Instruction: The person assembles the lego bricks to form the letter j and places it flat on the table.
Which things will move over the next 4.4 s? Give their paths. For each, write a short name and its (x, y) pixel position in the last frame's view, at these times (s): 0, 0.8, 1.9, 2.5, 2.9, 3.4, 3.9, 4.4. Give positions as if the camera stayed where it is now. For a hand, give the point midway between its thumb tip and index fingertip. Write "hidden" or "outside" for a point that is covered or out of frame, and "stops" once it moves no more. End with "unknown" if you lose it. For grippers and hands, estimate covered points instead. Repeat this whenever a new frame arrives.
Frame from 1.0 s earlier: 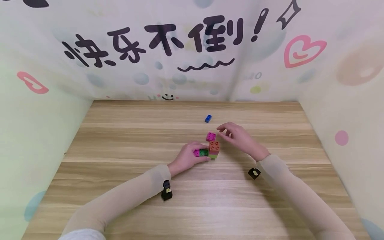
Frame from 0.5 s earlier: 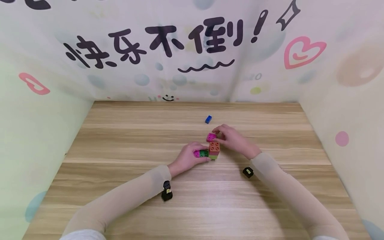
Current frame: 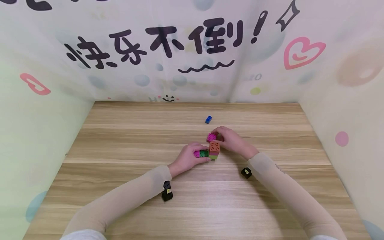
magenta square lego brick: (212, 137) (219, 138) (219, 138) (215, 143) stops
right hand: (212, 138) (219, 139) (219, 141) (215, 145) (216, 146) (215, 148) stops

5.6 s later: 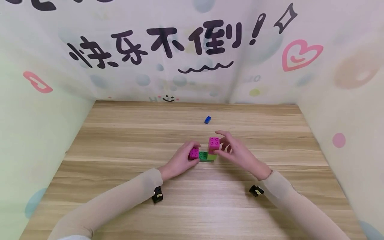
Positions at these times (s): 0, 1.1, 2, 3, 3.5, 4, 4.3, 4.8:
magenta square lego brick: (214, 142) (213, 132) stops
small blue lego brick: (208, 120) (208, 120) (208, 120) (211, 121) (211, 125) stops
left hand: (199, 153) (200, 154) (200, 154) (193, 145) (193, 146) (192, 146) (192, 146) (199, 156)
right hand: (215, 142) (211, 134) (212, 132) (209, 123) (209, 124) (210, 124) (211, 127) (211, 128)

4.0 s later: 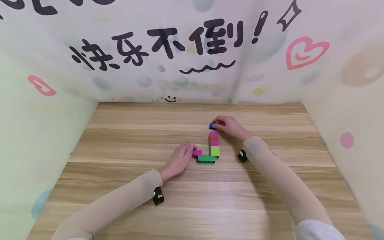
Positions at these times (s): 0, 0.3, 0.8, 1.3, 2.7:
left hand: (195, 147) (194, 147) (202, 157) stops

